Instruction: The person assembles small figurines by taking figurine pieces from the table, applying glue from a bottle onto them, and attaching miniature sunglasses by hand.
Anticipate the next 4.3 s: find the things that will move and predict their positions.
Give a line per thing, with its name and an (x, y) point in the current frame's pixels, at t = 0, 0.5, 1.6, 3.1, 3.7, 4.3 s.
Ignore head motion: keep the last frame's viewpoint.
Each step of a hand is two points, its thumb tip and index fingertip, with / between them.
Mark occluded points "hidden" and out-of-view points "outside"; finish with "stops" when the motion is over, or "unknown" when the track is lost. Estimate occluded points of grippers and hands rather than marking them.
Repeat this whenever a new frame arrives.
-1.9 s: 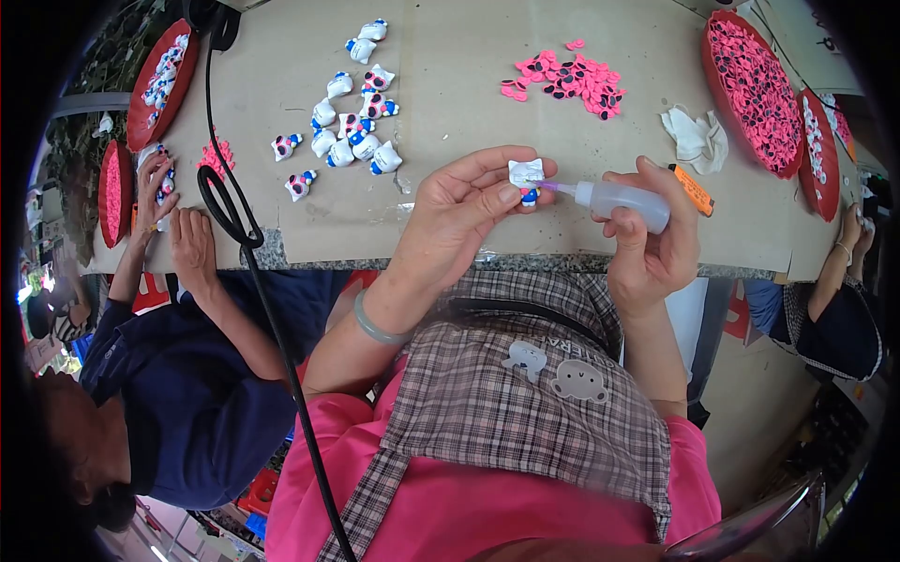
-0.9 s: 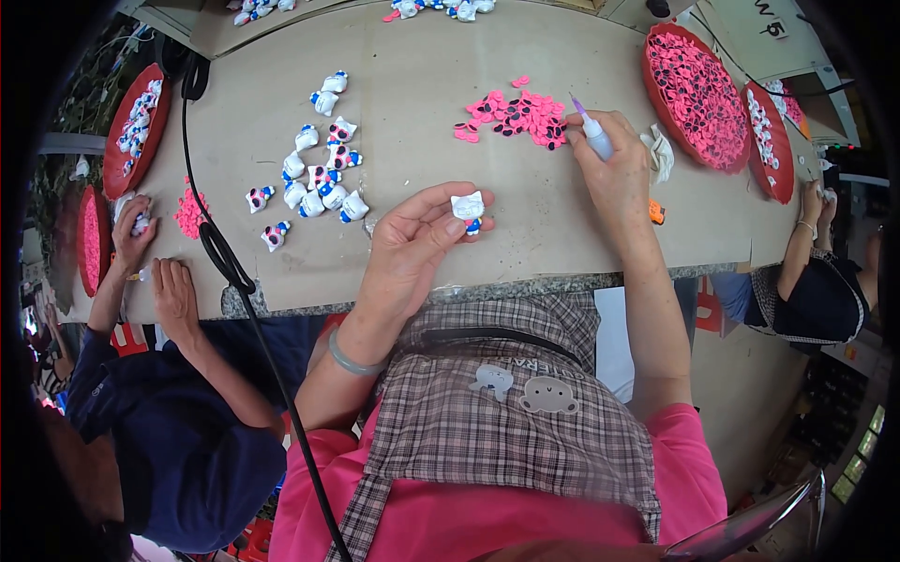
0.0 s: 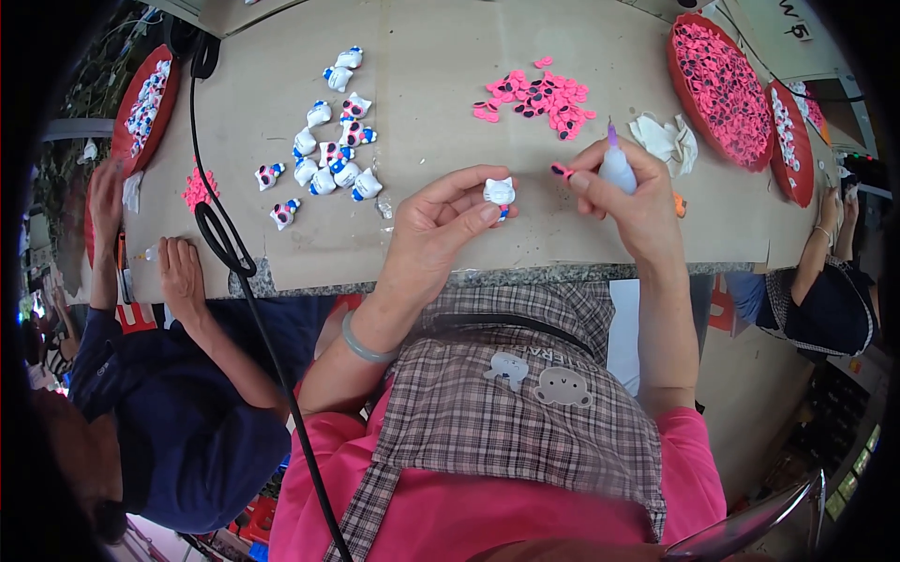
glue bottle with purple nozzle: (616, 169) (576, 198) (560, 207) (585, 190) (587, 187) (572, 191)
white and blue cat figurine: (499, 195) (513, 206) (499, 207) (502, 210) (389, 134) (275, 118)
miniature pink sunglasses: (561, 171) (518, 215) (501, 217) (502, 207) hidden hidden
left hand: (496, 209)/(501, 170) (509, 223)/(513, 184) (497, 219)/(503, 188) (479, 211)/(502, 185) (397, 143)/(398, 117) (293, 112)/(285, 88)
right hand: (573, 175)/(574, 170) (532, 217)/(539, 210) (514, 213)/(537, 206) (552, 201)/(537, 179) (559, 194)/(543, 183) (540, 202)/(530, 186)

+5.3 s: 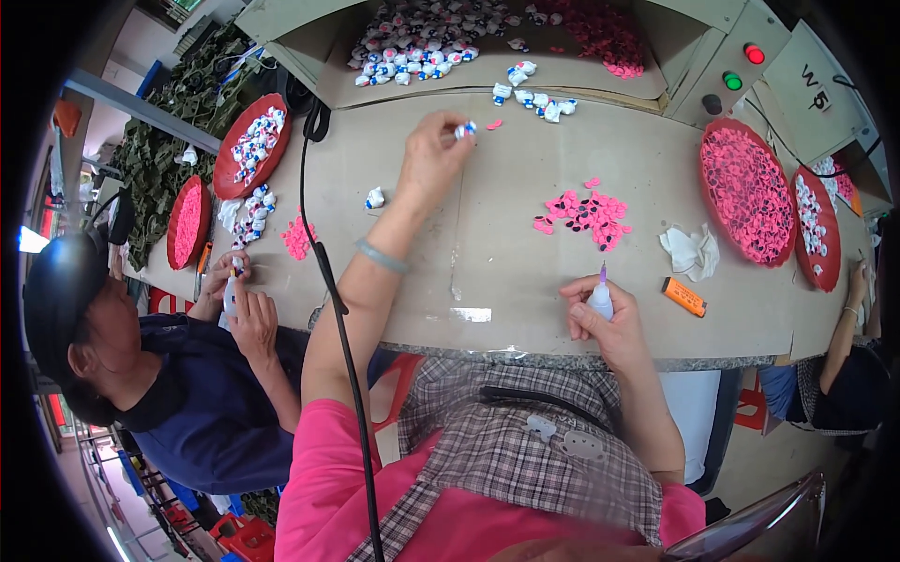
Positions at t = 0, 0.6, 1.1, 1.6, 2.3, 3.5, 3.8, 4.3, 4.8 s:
glue bottle with purple nozzle: (600, 299) (611, 295) (625, 296) (625, 313) (614, 315) stops
white and blue cat figurine: (464, 131) (545, 232) (542, 295) stops
left hand: (475, 138)/(469, 128) (546, 240)/(548, 219) (540, 302)/(549, 273) (541, 309)/(552, 280) (544, 309)/(550, 278) (540, 305)/(554, 276) stops
right hand: (571, 308)/(565, 293) (589, 301)/(586, 271) (614, 298)/(623, 267) (632, 314)/(646, 271) (616, 316)/(632, 276) (622, 316)/(641, 278) (621, 315)/(640, 277) stops

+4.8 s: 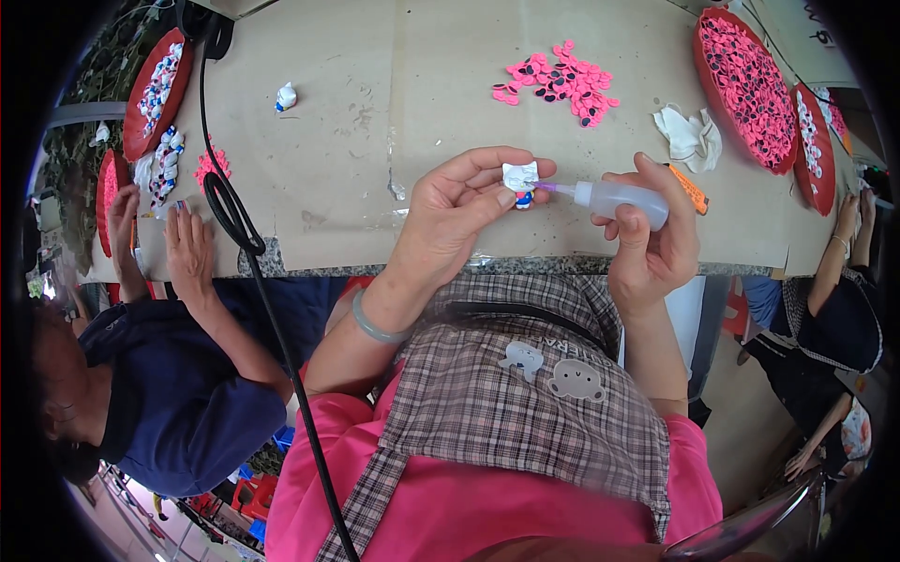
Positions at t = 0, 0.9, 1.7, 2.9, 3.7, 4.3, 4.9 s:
glue bottle with purple nozzle: (622, 201) (644, 143) (604, 141) (624, 181) (595, 198) (583, 202) (580, 190)
miniature pink sunglasses: hidden hidden hidden (565, 177) (538, 197) (535, 196) (529, 192)
left hand: (512, 189)/(530, 155) (497, 185)/(514, 151) (506, 191)/(521, 154) (518, 191)/(527, 156) (528, 203)/(536, 169) (523, 197)/(527, 171) (510, 194)/(515, 164)
right hand: (629, 203)/(643, 155) (622, 137)/(637, 118) (600, 140)/(596, 120) (578, 183)/(578, 172) (549, 198)/(559, 192) (538, 195)/(559, 187) (530, 201)/(550, 172)

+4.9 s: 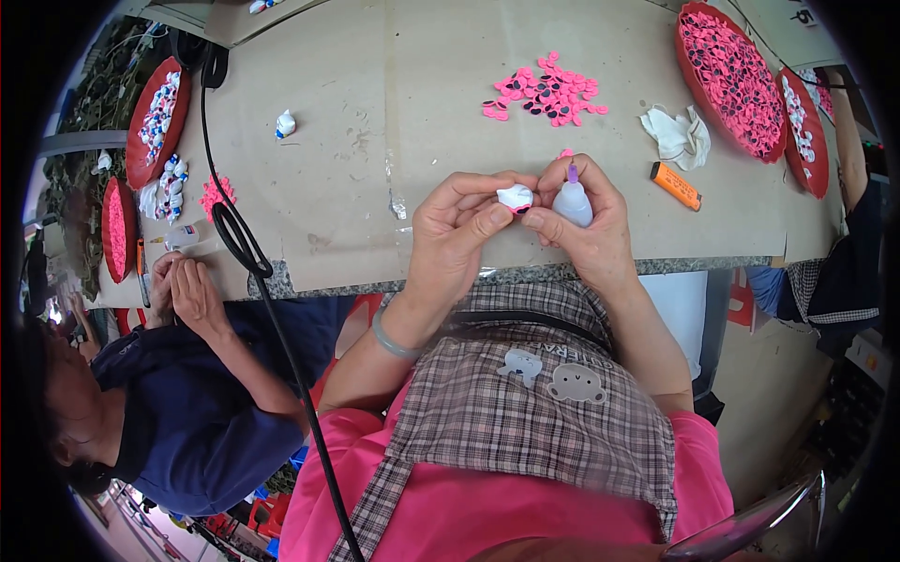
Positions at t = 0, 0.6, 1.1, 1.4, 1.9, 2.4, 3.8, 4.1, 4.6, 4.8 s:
glue bottle with purple nozzle: (572, 201) (561, 185) (582, 183) (576, 196) (578, 179) (633, 185) (618, 216) (613, 215) (632, 205) (624, 208)
white and blue cat figurine: (515, 198) (475, 174) (399, 155) (359, 148) (305, 141) stops
white and blue cat figurine: hidden outside outside outside (448, 87) (515, 198) (521, 204) stops
miniature pink sunglasses: (520, 209) (476, 185) hidden hidden hidden (302, 144) stops
left hand: (506, 210)/(508, 181) (460, 185)/(460, 161) (374, 72)/(369, 40) outside (429, 85)/(445, 67) (499, 199)/(521, 165) (513, 211)/(521, 176) (514, 207)/(516, 174) (509, 203)/(524, 170) (511, 202)/(527, 168)
right hand: (525, 215)/(542, 186) (522, 194)/(533, 172) (546, 193)/(548, 179) (540, 204)/(544, 191) (559, 184)/(564, 161) (617, 190)/(633, 147) (619, 221)/(638, 167) (615, 220)/(634, 169) (643, 210)/(652, 158) (635, 212)/(645, 160)

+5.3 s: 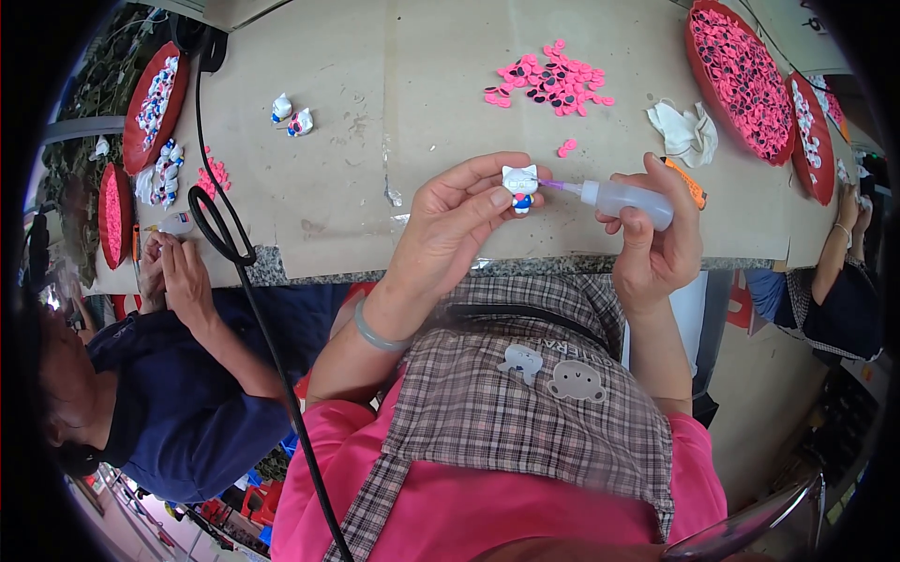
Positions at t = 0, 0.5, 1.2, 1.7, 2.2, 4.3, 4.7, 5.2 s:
glue bottle with purple nozzle: (627, 201) (623, 202) (624, 197) (649, 154) (590, 157) (583, 211) (568, 205) (514, 174)
white and blue cat figurine: (520, 187) (518, 182) (518, 180) (512, 180) (498, 189) (525, 201) (511, 201) (435, 182)
miniature pink sunglasses: (567, 146) (567, 146) (567, 146) (567, 146) (565, 150) (527, 210) (515, 210) hidden
left hand: (505, 189)/(526, 156) (505, 185)/(523, 149) (503, 184)/(524, 149) (496, 184)/(517, 151) (482, 193)/(505, 156) (526, 214)/(533, 181) (514, 217)/(518, 187) (454, 196)/(454, 170)
right hand: (634, 204)/(652, 156) (628, 203)/(644, 155) (631, 200)/(642, 150) (625, 157)/(648, 125) (570, 156)/(580, 141) (544, 206)/(564, 194) (530, 211)/(548, 194) (486, 198)/(512, 172)

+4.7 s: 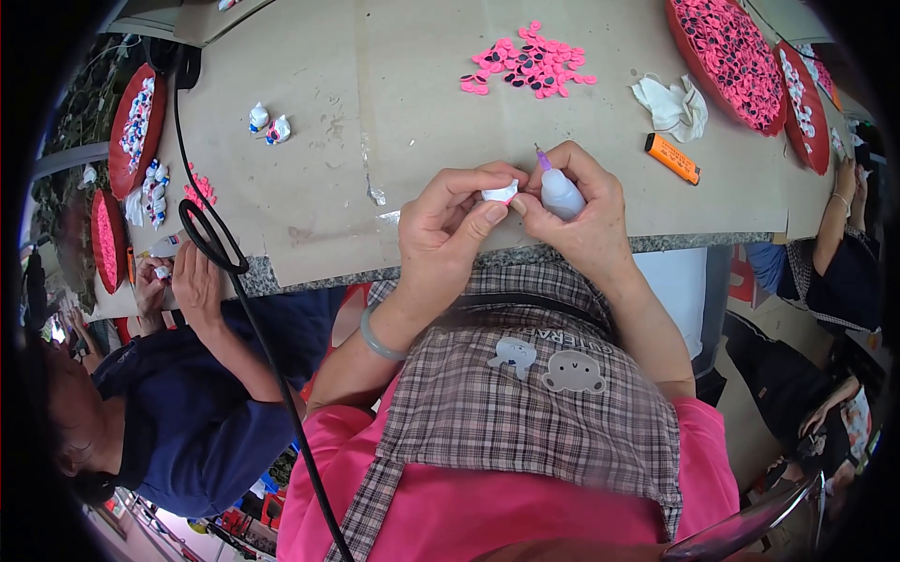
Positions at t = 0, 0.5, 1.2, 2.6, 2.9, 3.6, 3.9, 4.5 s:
glue bottle with purple nozzle: (560, 192) (502, 164) (547, 184) (555, 145) (566, 139) (623, 122) (628, 152) (608, 153)
white and blue cat figurine: (499, 192) (423, 178) (483, 192) (258, 135) stops
white and blue cat figurine: hidden hidden hidden outside (443, 54) (486, 144) (491, 145) (495, 148)
left hand: (504, 208)/(506, 178) (442, 191)/(440, 165) (481, 208)/(483, 177) outside (437, 58)/(449, 39) (467, 147)/(486, 111) (484, 158)/(488, 115) (493, 164)/(491, 122)
right hand: (521, 201)/(538, 183) (474, 191)/(499, 162) (495, 203)/(502, 182) (516, 156)/(515, 139) (554, 138)/(552, 105) (621, 119)/(630, 69) (637, 155)/(646, 89) (614, 155)/(623, 95)

